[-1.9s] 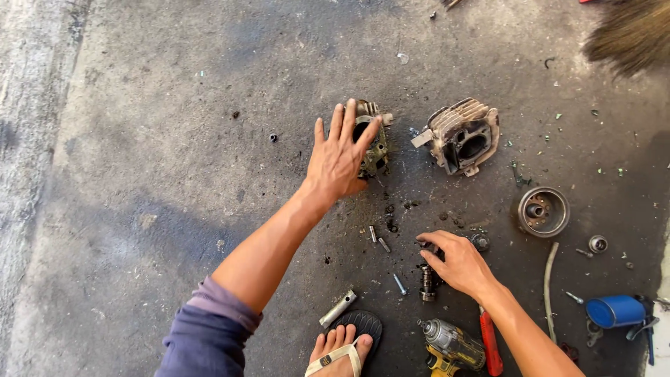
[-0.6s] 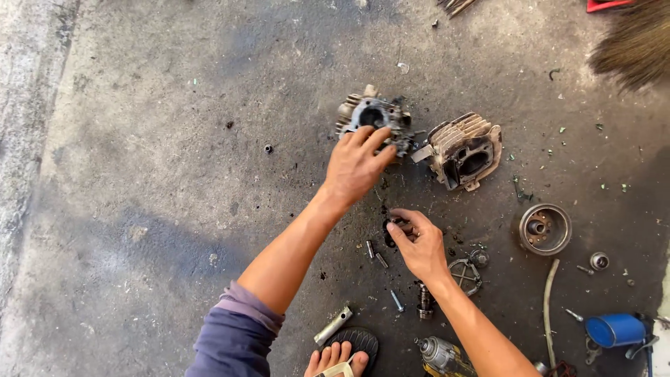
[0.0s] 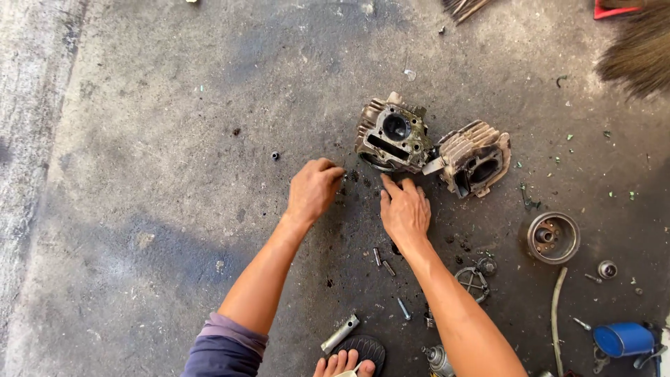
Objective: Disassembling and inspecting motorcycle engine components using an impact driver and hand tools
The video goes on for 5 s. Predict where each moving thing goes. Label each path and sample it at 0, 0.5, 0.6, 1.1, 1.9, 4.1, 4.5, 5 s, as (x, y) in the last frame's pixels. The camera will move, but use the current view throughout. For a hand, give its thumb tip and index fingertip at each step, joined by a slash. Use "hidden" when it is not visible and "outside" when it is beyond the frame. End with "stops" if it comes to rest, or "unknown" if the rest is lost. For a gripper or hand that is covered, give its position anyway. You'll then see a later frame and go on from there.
dark steel camshaft: (428, 317) (428, 317) (428, 317) (428, 317) (428, 317) hidden (516, 268) (507, 255)
left hand: (338, 174)/(342, 173) (342, 174)/(346, 174) (339, 172)/(343, 170) (400, 206)/(408, 202) (484, 229)/(492, 223) unknown
right hand: (384, 193)/(383, 178) (381, 189)/(385, 186) (382, 190)/(386, 187) (534, 239)/(539, 232) (485, 295)/(477, 284) outside/(600, 366) (487, 330)/(494, 312) (460, 312)/(468, 289)

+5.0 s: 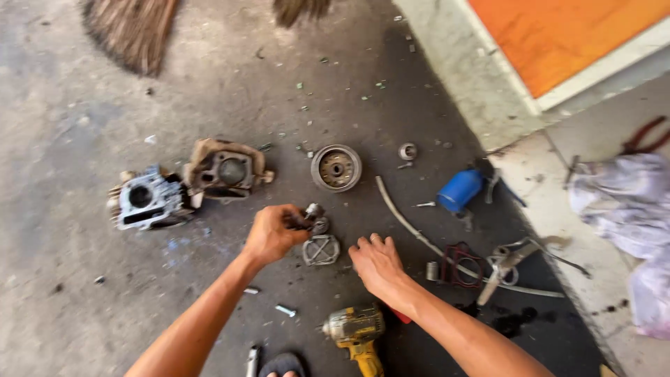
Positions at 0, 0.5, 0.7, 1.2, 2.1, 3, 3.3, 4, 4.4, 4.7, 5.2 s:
dark steel camshaft: (306, 218) (406, 205) (522, 218) outside hidden hidden hidden hidden hidden hidden hidden
stained white rag: (626, 215) (626, 215) (626, 215) (626, 215) (616, 177) (570, 236) (561, 207) (536, 165) (482, 147) (498, 182) (487, 155)
left hand: (309, 238)/(307, 227) (376, 212)/(380, 197) (491, 234)/(484, 218) (466, 241)/(485, 216) (474, 217)/(482, 204) (621, 247)/(590, 250) (598, 214)/(566, 213) (527, 165)/(518, 161) (516, 138)/(514, 120) (552, 207)/(546, 194) (516, 173)/(504, 167)
right hand: (361, 275)/(355, 253) (445, 203)/(433, 199) (545, 205)/(516, 205) outside outside/(667, 192) (527, 316)/(495, 291) (561, 312)/(528, 289) (566, 193)/(528, 178) (663, 264)/(570, 187) (570, 208)/(527, 183) (661, 254)/(604, 205)

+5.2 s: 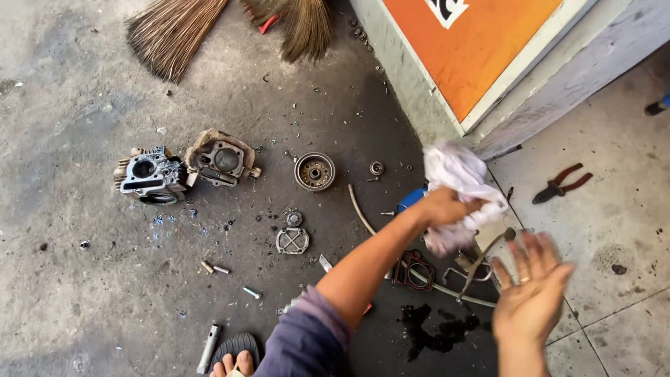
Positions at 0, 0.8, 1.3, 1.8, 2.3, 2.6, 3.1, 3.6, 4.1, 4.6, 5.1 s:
stained white rag: (461, 194) (497, 260) (489, 273) stops
red utility knife: (343, 284) (343, 284) (343, 284) (328, 291) (267, 258) (268, 256) (268, 257) (300, 264) (319, 251) stops
cross-ribbed metal cover plate: (292, 241) (292, 241) (292, 241) (286, 256) (237, 248) stops
short steel rocker pin: (207, 267) (207, 267) (207, 267) (207, 267) (207, 267) (207, 267) (207, 267) (207, 267) (204, 285) (227, 276) hidden
short steel rocker pin: (221, 269) (221, 269) (221, 269) (221, 269) (221, 269) (221, 269) (221, 269) (221, 269) (212, 282) (230, 273) hidden
left hand: (481, 207)/(473, 204) (387, 281)/(382, 285) (258, 267)/(270, 252) (286, 265)/(289, 253) (241, 279)/(239, 232) (254, 272)/(238, 237) (249, 279)/(236, 243) (219, 269)/(216, 270) (218, 290)/(216, 289) (236, 292)/(240, 289) (249, 284)/(249, 281)
right hand: (578, 268)/(543, 234) (519, 221)/(544, 235) (379, 310)/(378, 295) (346, 310)/(345, 298) (278, 273)/(278, 257) (279, 272)/(277, 260) (277, 271)/(277, 265) (301, 281)/(299, 272) (241, 305)/(240, 299) (260, 288)/(261, 283) (266, 293)/(260, 276)

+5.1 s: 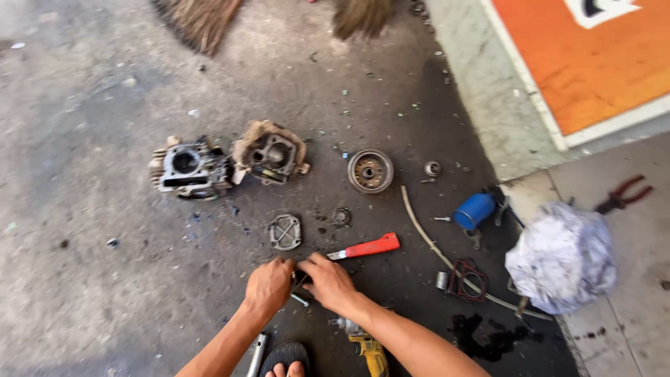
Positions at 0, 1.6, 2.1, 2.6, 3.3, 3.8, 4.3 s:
grey finned cylinder head: (192, 170) (192, 170) (192, 170) (192, 170) (192, 170) (193, 180) (206, 198)
right hand: (309, 287)/(301, 269) (608, 240)/(600, 222) outside (643, 219)/(650, 216) (405, 242)/(399, 230) (307, 207)/(308, 180) (287, 228)/(287, 201)

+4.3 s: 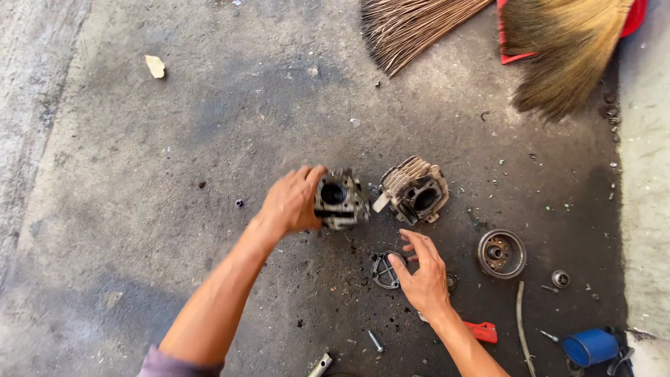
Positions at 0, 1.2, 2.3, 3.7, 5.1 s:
grey finned cylinder head: (338, 199) (320, 250) (315, 248) (315, 247) (326, 245)
left hand: (318, 225)/(322, 165) (299, 250)/(287, 239) stops
right hand: (391, 259)/(401, 233) (323, 275)/(324, 251) (322, 249)/(322, 240) (323, 247)/(322, 238) (389, 222)/(390, 201)

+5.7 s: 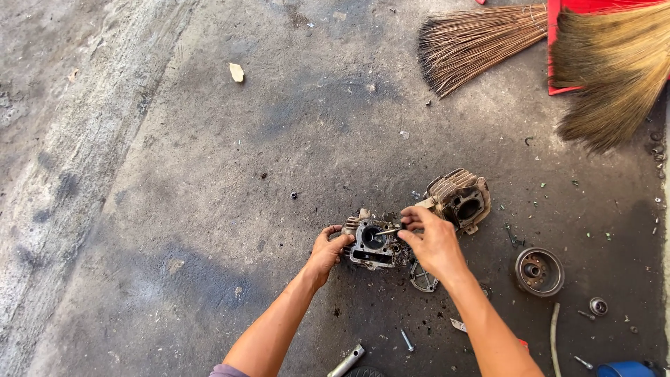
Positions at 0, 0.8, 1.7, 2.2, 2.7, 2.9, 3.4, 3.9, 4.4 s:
grey finned cylinder head: (372, 241) (368, 243) (365, 242) (371, 243) (358, 281) (360, 271) (356, 257) (356, 247) (356, 249)
thin engine valve: (389, 231) (376, 236) hidden hidden hidden hidden hidden hidden hidden
left hand: (354, 237)/(343, 230) (350, 237)/(341, 229) (350, 237)/(341, 229) (348, 243)/(337, 235) (320, 264)/(320, 250) (339, 235)/(344, 231) (324, 251)/(325, 237) (348, 274)/(326, 236) (345, 275)/(326, 237)
right hand: (403, 233)/(404, 213) (384, 240)/(384, 220) (379, 270)/(373, 237) (403, 241)/(421, 229) (362, 311)/(394, 281) (344, 307)/(389, 267) (386, 280)/(373, 233) (369, 272)/(362, 240) (365, 266)/(365, 248)

